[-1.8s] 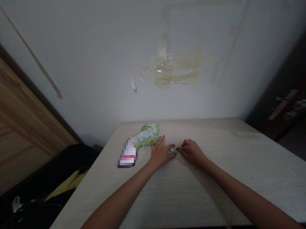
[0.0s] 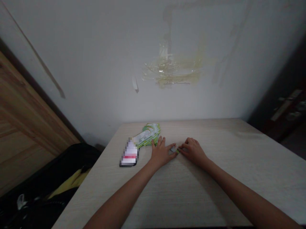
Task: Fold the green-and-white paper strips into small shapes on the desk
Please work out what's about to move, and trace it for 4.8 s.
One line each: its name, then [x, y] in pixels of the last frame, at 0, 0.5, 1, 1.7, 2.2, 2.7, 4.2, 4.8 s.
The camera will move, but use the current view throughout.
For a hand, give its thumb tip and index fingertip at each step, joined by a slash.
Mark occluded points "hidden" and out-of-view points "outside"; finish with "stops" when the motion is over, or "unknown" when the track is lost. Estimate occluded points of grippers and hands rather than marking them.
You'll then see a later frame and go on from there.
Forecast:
left hand: [178, 153]/[175, 144] [178, 153]/[175, 144] [178, 153]/[175, 144] [177, 152]/[175, 144] [174, 153]/[176, 147] [174, 154]/[174, 147] [172, 153]/[174, 147] [171, 150]/[171, 150]

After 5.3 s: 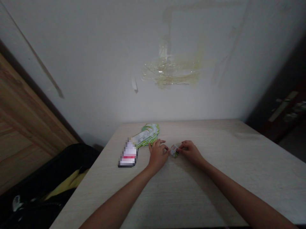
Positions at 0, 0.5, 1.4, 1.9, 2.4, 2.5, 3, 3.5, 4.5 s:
left hand: [169, 150]/[169, 151] [173, 155]/[173, 153] [172, 155]/[172, 153] [172, 152]/[171, 153] stops
right hand: [177, 149]/[178, 151] [177, 151]/[177, 149] [179, 155]/[175, 155] [178, 152]/[176, 153] [177, 150]/[178, 151] stops

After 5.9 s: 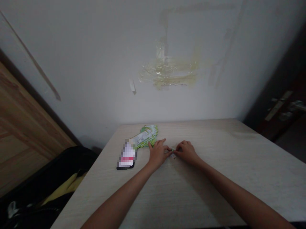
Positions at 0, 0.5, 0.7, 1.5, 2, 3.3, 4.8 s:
right hand: [174, 151]/[177, 151] [174, 152]/[176, 149] [174, 152]/[175, 148] [175, 151]/[175, 148] [175, 151]/[175, 149] [175, 151]/[176, 150] [180, 149]/[178, 149]

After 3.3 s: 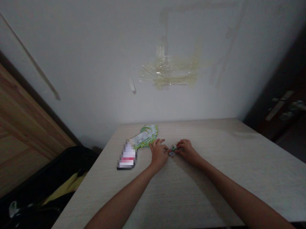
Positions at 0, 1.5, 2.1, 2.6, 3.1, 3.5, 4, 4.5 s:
right hand: [175, 151]/[176, 150] [181, 149]/[178, 149] [179, 149]/[177, 144] [176, 149]/[176, 147] stops

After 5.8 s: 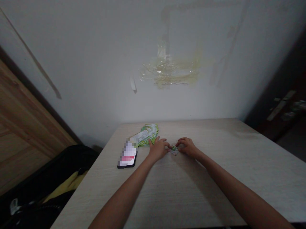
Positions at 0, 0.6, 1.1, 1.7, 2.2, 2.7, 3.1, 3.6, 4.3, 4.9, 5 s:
small folded green-and-white paper: [174, 150] [174, 150] [174, 149] [179, 144] [175, 145] [174, 147] stops
right hand: [180, 149]/[176, 146] [179, 149]/[177, 146] [179, 147]/[179, 146] [183, 145]/[182, 146] [180, 148]/[177, 148] [179, 149]/[176, 149] [181, 149]/[176, 149] [179, 151]/[176, 150] [178, 151]/[176, 151] [178, 148]/[178, 148] [178, 148]/[178, 148]

